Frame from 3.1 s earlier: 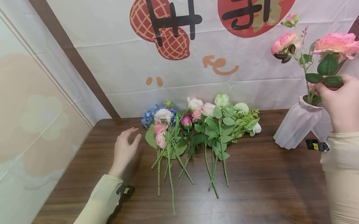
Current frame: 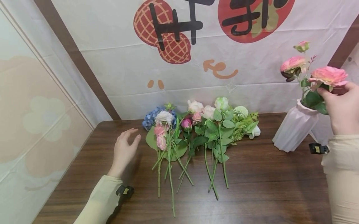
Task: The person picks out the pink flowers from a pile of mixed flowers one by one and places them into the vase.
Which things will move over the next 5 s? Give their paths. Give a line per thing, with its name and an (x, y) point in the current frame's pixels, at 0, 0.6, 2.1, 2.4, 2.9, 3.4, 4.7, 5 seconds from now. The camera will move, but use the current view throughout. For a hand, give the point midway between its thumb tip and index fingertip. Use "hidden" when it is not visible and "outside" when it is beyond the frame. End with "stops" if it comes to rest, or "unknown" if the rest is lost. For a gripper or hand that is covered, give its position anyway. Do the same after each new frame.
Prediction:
left hand: (131, 133) (133, 130) (167, 120) (170, 121) (179, 124) (180, 126) stops
right hand: (316, 86) (333, 83) (235, 98) (228, 103) (224, 108) (222, 109) (219, 112) (219, 112)

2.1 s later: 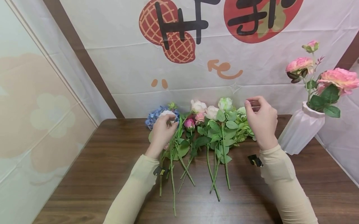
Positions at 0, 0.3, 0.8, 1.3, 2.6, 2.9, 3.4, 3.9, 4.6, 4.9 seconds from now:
hot pink rose: (191, 141) (191, 141) (191, 141) (191, 141) (191, 140) (192, 138) (192, 136) (195, 134) (201, 125) (203, 121)
left hand: (170, 120) (174, 121) (182, 124) (183, 126) (183, 127) (184, 128) (186, 128) (191, 126) (198, 116) (199, 112)
right hand: (240, 99) (232, 104) (228, 109) (225, 110) (223, 113) (223, 113) (223, 112) (223, 113) (222, 111) (223, 109)

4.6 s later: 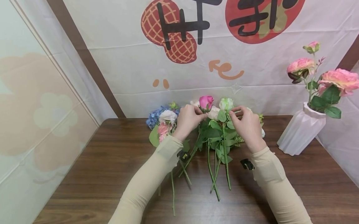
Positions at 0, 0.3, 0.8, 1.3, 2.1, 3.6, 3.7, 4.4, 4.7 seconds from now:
hot pink rose: (202, 124) (204, 121) (205, 113) (203, 109) (200, 105) (203, 106) (203, 107) (207, 102) (222, 93)
left hand: (199, 116) (200, 112) (198, 102) (196, 98) (184, 93) (185, 100) (185, 100) (185, 104) (176, 110)
right hand: (223, 111) (224, 109) (224, 106) (220, 103) (209, 102) (198, 107) (198, 107) (204, 103) (218, 94)

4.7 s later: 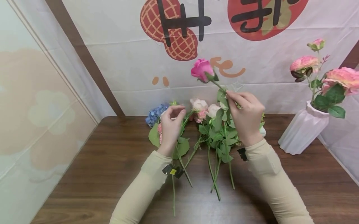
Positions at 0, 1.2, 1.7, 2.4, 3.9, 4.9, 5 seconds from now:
hot pink rose: (224, 91) (260, 70) (270, 67) (289, 71) (319, 71) (327, 71) (328, 72)
left hand: (176, 109) (149, 124) (140, 126) (131, 129) (128, 127) stops
right hand: (220, 93) (257, 71) (267, 66) (287, 72) (312, 75) (319, 74) (320, 74)

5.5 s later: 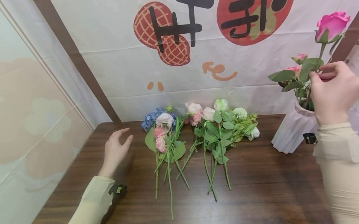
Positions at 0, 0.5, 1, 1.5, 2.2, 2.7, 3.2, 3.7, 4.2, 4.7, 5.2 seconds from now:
hot pink rose: (318, 66) (317, 68) (312, 71) (316, 71) (313, 66) (304, 67) (304, 69) (319, 71) (321, 75) (317, 79) (313, 82)
right hand: (310, 68) (308, 72) (307, 79) (310, 81) (309, 61) (305, 56) (293, 64) (311, 67) (315, 68) (310, 79) (303, 83)

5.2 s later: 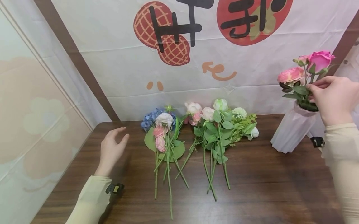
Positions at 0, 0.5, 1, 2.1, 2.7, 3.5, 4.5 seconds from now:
left hand: (119, 131) (119, 131) (119, 130) (145, 122) (159, 124) (154, 139) (157, 139)
right hand: (303, 83) (298, 89) (301, 91) (278, 83) (236, 99) (216, 111) (219, 110)

